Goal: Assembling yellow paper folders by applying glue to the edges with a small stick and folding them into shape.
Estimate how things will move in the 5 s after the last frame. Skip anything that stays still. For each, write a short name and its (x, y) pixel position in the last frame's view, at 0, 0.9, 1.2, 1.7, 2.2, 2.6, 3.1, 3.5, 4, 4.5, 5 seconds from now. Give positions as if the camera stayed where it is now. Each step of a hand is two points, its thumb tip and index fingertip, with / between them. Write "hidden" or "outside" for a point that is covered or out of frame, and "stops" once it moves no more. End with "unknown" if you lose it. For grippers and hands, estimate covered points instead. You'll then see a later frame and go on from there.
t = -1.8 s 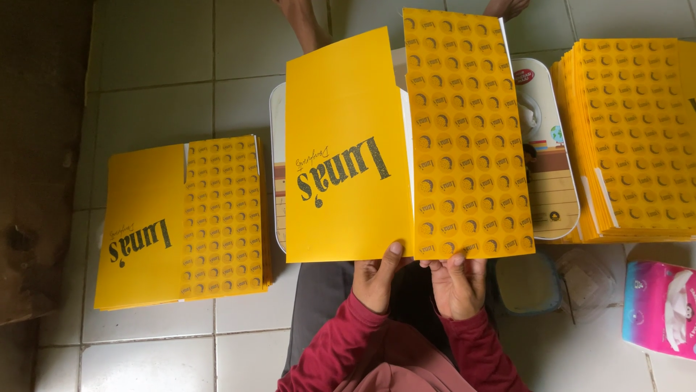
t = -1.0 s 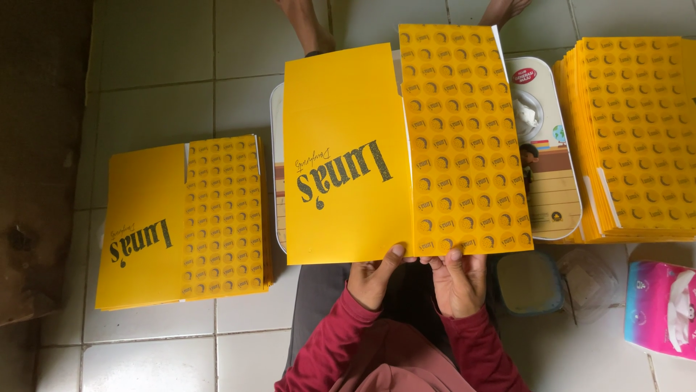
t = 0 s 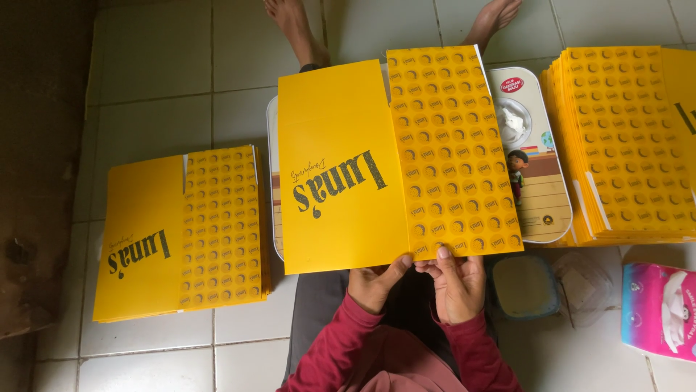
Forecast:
left hand: (406, 263)/(402, 249) (403, 260)/(398, 244) (395, 262)/(395, 243) (393, 255)/(408, 240) (391, 156)/(391, 152) (391, 164)/(395, 148) (397, 164)/(399, 145) (403, 169)/(403, 146) (415, 183)/(406, 138) (416, 183)/(411, 139) (416, 179)/(412, 138)
right hand: (443, 255)/(450, 232) (411, 251)/(407, 248) (409, 248)/(409, 253) (411, 246)/(410, 254) (408, 248)/(406, 255) (408, 246)/(405, 252) (408, 246)/(406, 252) (410, 241)/(408, 245) (415, 242)/(406, 240) stops

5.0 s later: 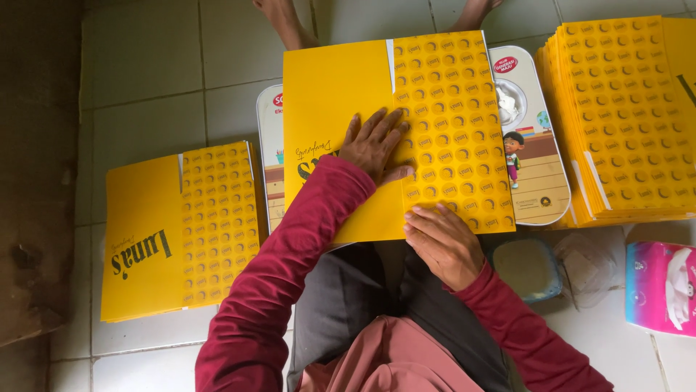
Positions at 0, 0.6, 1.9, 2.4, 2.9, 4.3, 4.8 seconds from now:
crumpled white tissue: (507, 103) (507, 103) (507, 103) (507, 103) (507, 103) (396, 221) (388, 214)
left hand: (411, 167)/(406, 125) (414, 179)/(405, 124) (414, 185)/(405, 122) (413, 186)/(403, 123) (409, 181)/(396, 121) (400, 157)/(394, 125) (395, 148)/(393, 125)
right hand: (408, 235)/(402, 225) (405, 235)/(403, 225) (413, 234)/(413, 222) (413, 234)/(414, 221) (414, 231)/(414, 220) (417, 231)/(400, 229) (411, 220)/(394, 218)

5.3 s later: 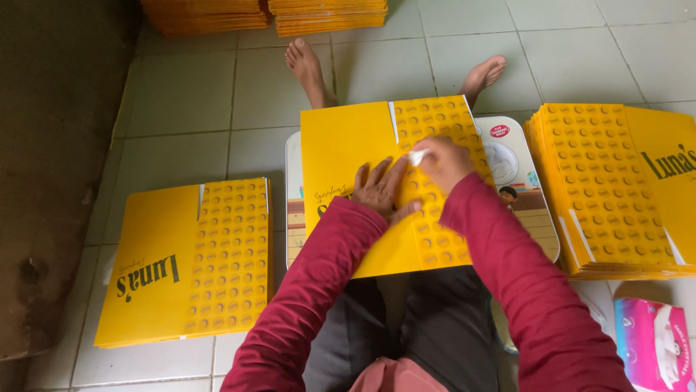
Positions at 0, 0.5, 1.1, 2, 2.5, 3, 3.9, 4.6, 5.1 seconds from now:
yellow Luna's paper folder: (400, 183) (402, 196) (402, 196) (401, 198) (404, 193) stops
crumpled white tissue: (418, 157) (479, 116) (484, 112) (482, 115) (489, 102) (417, 203) (403, 156) (405, 156) (439, 230)
left hand: (418, 199)/(406, 160) (418, 220)/(409, 178) (417, 221)/(409, 179) (421, 224)/(409, 174) (393, 175)/(405, 164) (392, 166)/(403, 151) (383, 168)/(399, 143) (384, 166)/(400, 144) (422, 200)/(407, 155)
right hand: (430, 157)/(421, 155) (473, 115)/(457, 103) (469, 108)/(463, 97) (464, 111)/(467, 102) (473, 96)/(486, 86) (428, 218)/(403, 216) (411, 173)/(391, 171) (414, 180)/(392, 175) (449, 253)/(436, 243)

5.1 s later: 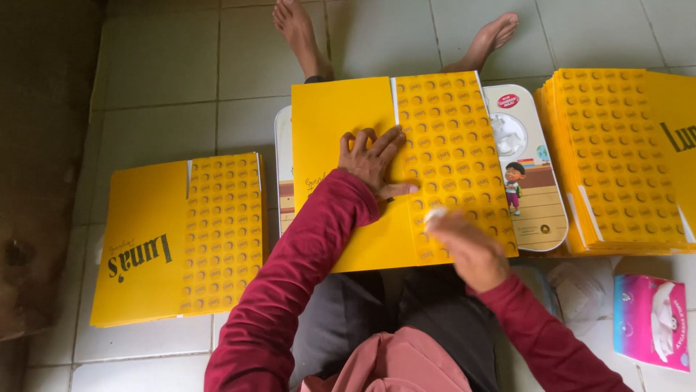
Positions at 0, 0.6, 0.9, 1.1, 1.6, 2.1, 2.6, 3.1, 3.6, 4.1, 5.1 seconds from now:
crumpled white tissue: (435, 216) (417, 230) (410, 192) (409, 194) (403, 153) (405, 177) (412, 221) (401, 135) (400, 186) (408, 226) hidden
left hand: (417, 183)/(402, 135) (418, 186)/(404, 132) (410, 167)/(404, 132) (396, 158)/(401, 133) (385, 150)/(397, 124) (386, 146)/(394, 121) (393, 146)/(396, 125) (393, 146)/(395, 124) (397, 146)/(398, 124) (394, 147)/(396, 127) (302, 179)/(285, 156)
right hand: (445, 239)/(432, 229) (419, 263)/(409, 250) (414, 221)/(394, 210) (410, 229)/(389, 214) (403, 184)/(380, 169) (411, 204)/(388, 193) (421, 258)/(396, 241) (395, 169)/(388, 171) (408, 209)/(390, 200) (419, 253)/(398, 242) (519, 187)/(521, 182)

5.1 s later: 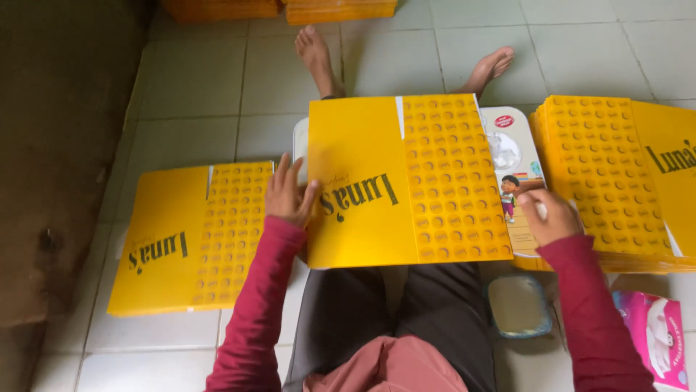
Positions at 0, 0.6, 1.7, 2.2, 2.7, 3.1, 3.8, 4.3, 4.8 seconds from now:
yellow Luna's paper folder: (405, 179) (304, 225) (216, 237) (210, 237) stops
yellow Luna's paper folder: (647, 176) (647, 176) (647, 176) (647, 176) (647, 176) (662, 201) (425, 187) (416, 190) (419, 188)
left hand: (317, 182)/(302, 160) (217, 301)/(196, 272) (155, 284)/(132, 273) (198, 206)/(180, 185) (553, 237)/(562, 215) (584, 157)/(545, 156) (495, 344)/(496, 316) (386, 295)/(394, 281) (382, 265)/(395, 251)
right hand: (523, 197)/(525, 193) (406, 274)/(402, 258) (273, 284)/(284, 253) (358, 298)/(350, 281) (573, 255)/(604, 224) (641, 277)/(653, 261) (563, 162)/(553, 143) (452, 274)/(448, 252) (547, 208)/(553, 180)

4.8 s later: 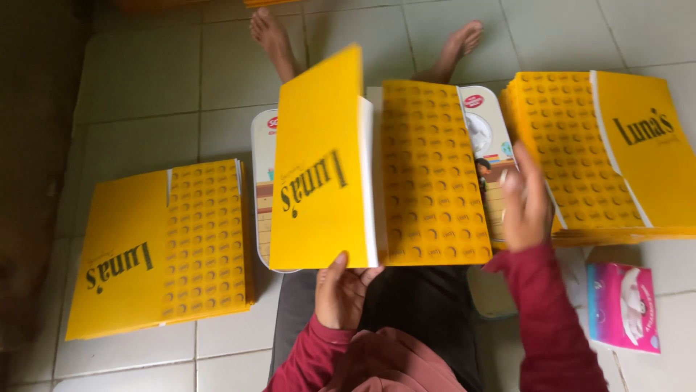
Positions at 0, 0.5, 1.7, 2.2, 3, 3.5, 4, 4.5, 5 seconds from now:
small glue applicator stick: hidden hidden (547, 291) (571, 283) (509, 276) (517, 280) (502, 284) (544, 275) (429, 252)
left hand: (341, 259)/(356, 242) (373, 251)/(377, 241) (374, 253)/(380, 236) (374, 255)/(382, 238) (376, 256)/(382, 239) (376, 256)/(383, 238) (377, 252)/(387, 242) (377, 255)/(377, 249) (377, 251)/(387, 249)
right hand: (507, 184)/(512, 155) (525, 154)/(529, 126) (553, 310)/(559, 306) (579, 279)/(574, 285) (509, 280)/(513, 275) (528, 281)/(530, 281) (510, 280)/(511, 282) (561, 275)/(567, 270) (443, 251)/(444, 244)

